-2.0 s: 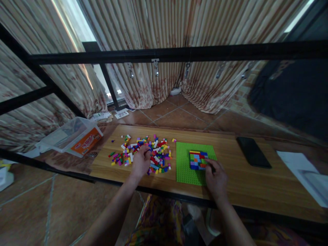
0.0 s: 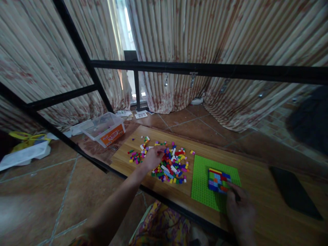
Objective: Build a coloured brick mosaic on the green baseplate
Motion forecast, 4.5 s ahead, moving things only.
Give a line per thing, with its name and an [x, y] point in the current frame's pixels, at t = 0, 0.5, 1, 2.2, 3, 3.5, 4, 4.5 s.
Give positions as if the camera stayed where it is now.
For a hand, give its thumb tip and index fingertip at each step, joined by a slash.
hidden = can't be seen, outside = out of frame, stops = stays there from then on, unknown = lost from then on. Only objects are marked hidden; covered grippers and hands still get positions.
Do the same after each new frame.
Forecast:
left hand: [160, 154]/[167, 150] [154, 154]/[158, 150] [163, 155]/[162, 153] unknown

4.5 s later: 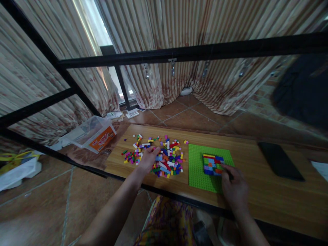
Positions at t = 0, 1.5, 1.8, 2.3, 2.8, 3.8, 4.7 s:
left hand: [163, 147]/[160, 152] [163, 150]/[162, 147] [163, 147]/[163, 147] [160, 144]/[160, 146] [159, 151]/[157, 144] [157, 149]/[156, 146] [153, 150]/[156, 144]

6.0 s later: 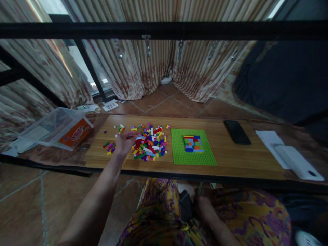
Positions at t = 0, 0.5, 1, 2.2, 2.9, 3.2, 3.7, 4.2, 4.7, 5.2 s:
left hand: [137, 137]/[137, 133] [133, 138]/[136, 136] [130, 134]/[134, 133] [129, 152]/[133, 149] [126, 153]/[128, 150] [114, 140]/[104, 136] [127, 138]/[124, 135] [126, 139]/[123, 137] stops
right hand: [198, 206]/[194, 207] [173, 183]/[172, 186] [158, 140]/[155, 140] [159, 137]/[158, 137] [138, 144]/[136, 144] [143, 141]/[142, 141] [198, 145]/[193, 144] [203, 148]/[200, 145] [193, 144]/[191, 143] [190, 145]/[189, 144]

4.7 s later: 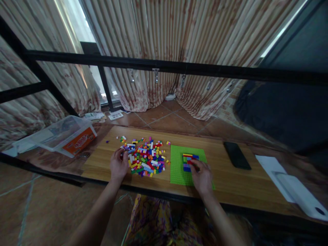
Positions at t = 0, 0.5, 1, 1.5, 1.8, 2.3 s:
right hand: [191, 164]/[190, 162] [189, 165]/[188, 163] [190, 168]/[186, 164] [194, 176]/[192, 171] [170, 188]/[164, 185] [159, 173]/[157, 168]

